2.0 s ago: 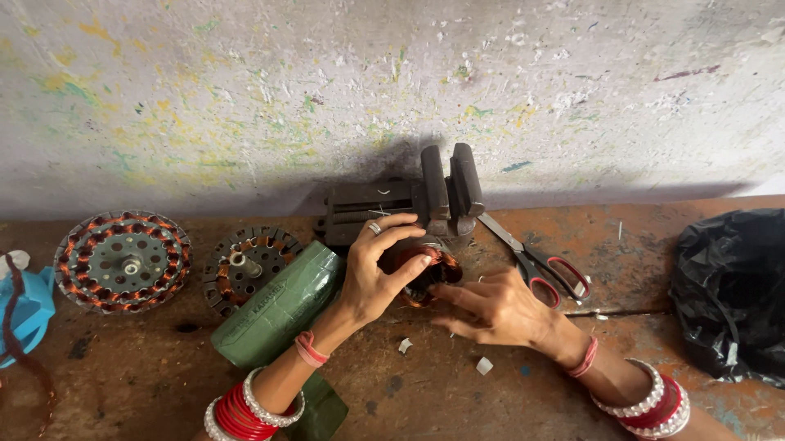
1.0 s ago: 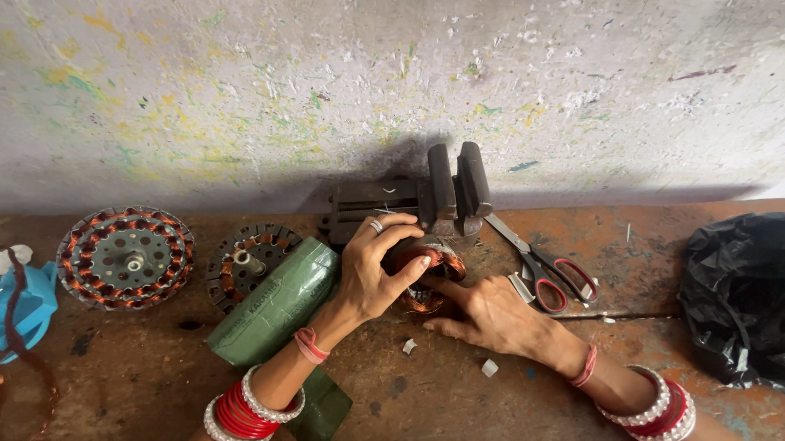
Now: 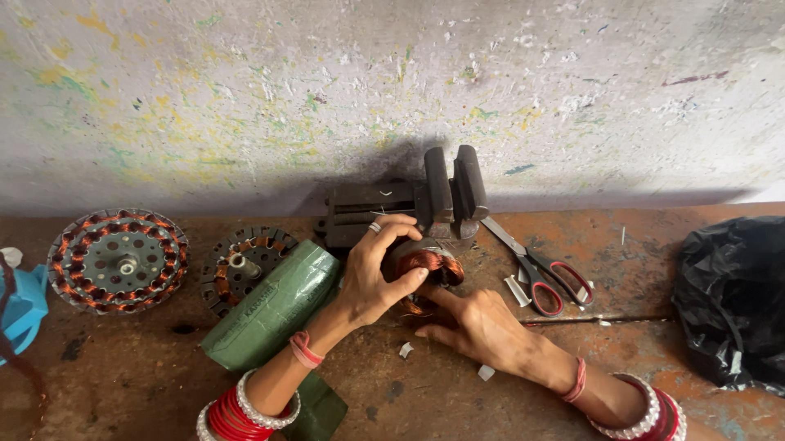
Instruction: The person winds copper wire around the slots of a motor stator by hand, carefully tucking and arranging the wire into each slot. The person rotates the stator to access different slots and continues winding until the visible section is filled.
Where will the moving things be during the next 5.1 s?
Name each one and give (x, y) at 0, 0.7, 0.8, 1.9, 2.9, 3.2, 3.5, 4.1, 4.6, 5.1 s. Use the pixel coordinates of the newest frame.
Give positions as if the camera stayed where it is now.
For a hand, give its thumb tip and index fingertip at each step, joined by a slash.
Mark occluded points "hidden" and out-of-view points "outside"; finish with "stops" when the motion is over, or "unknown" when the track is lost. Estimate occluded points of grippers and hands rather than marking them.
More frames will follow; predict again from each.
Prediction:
copper-wound motor stator: (426, 277) (422, 278) (421, 277) (429, 309) (400, 255) (397, 248) (401, 247) (411, 254) (415, 257) (405, 262)
dark metal bench vise: (408, 206) (408, 206) (408, 206) (441, 235) (565, 241) stops
left hand: (424, 274)/(414, 239) (412, 281)/(414, 240) (412, 281)/(413, 240) (429, 317)/(428, 277) (392, 246)/(383, 227) (397, 237)/(389, 221) (398, 239)/(392, 222) (416, 251)/(403, 226) (419, 259)/(408, 229) (411, 264)/(395, 223)
right hand: (423, 334)/(424, 293) (488, 237)/(495, 216) (456, 217)/(470, 156) (468, 278)/(464, 220) (524, 275)/(554, 223) (398, 304)/(408, 253) (407, 280)/(410, 268) (419, 288)/(425, 261) (416, 288)/(419, 279) (409, 308)/(409, 296)

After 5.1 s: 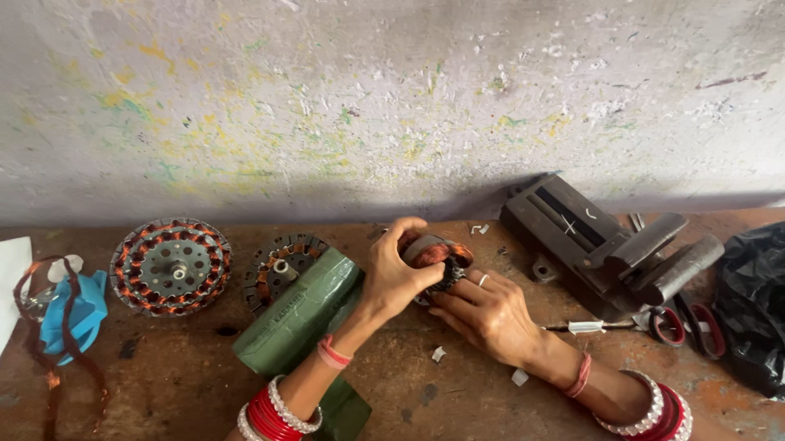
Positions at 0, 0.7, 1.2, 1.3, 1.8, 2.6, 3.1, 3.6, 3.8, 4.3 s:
copper-wound motor stator: (435, 267) (438, 250) (433, 246) (433, 246) (430, 245) stops
left hand: (442, 270)/(425, 229) (438, 268)/(425, 226) (434, 267)/(426, 223) (433, 268)/(427, 223) (430, 262)/(424, 222) (425, 259)/(418, 227) (428, 259)/(421, 225) (429, 250)/(415, 225) stops
right hand: (439, 313)/(440, 300) (463, 314)/(447, 285) (446, 314)/(435, 273) (446, 316)/(433, 270) (446, 310)/(435, 265) (446, 305)/(433, 264) (446, 303)/(434, 273) (453, 288)/(438, 270) (459, 281)/(448, 263) (455, 284)/(451, 272)

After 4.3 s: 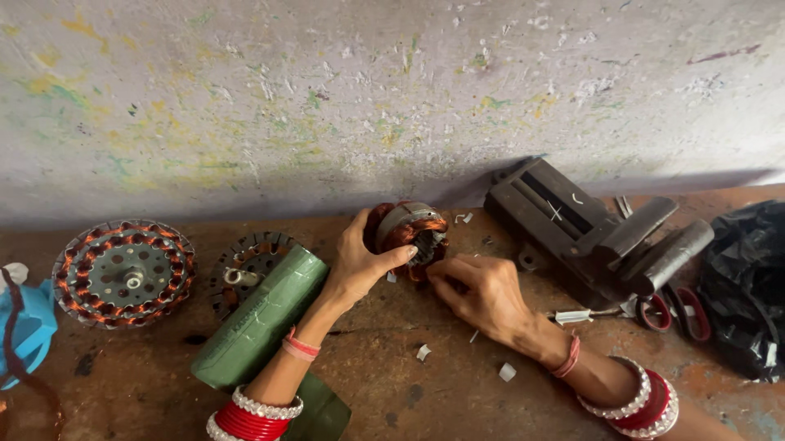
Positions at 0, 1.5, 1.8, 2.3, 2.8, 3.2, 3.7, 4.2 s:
copper-wound motor stator: (408, 236) (403, 240) (395, 229) stops
red and black handled scissors: (660, 289) (678, 254) (490, 286) (491, 281) (487, 274) (490, 288) (499, 268) (487, 291)
left hand: (412, 251)/(395, 215) (406, 251)/(392, 217) (401, 246)/(382, 210) (402, 251)/(383, 211) (403, 249)/(383, 212) (401, 242)/(371, 204) (396, 250)/(376, 208) (400, 247)/(381, 208)
right hand: (438, 283)/(433, 271) (626, 192)/(638, 179) (439, 271)/(430, 260) (441, 269)/(456, 265) (436, 258)/(436, 244) (449, 291)/(422, 263) (451, 267)/(439, 261) (435, 278)/(416, 250)

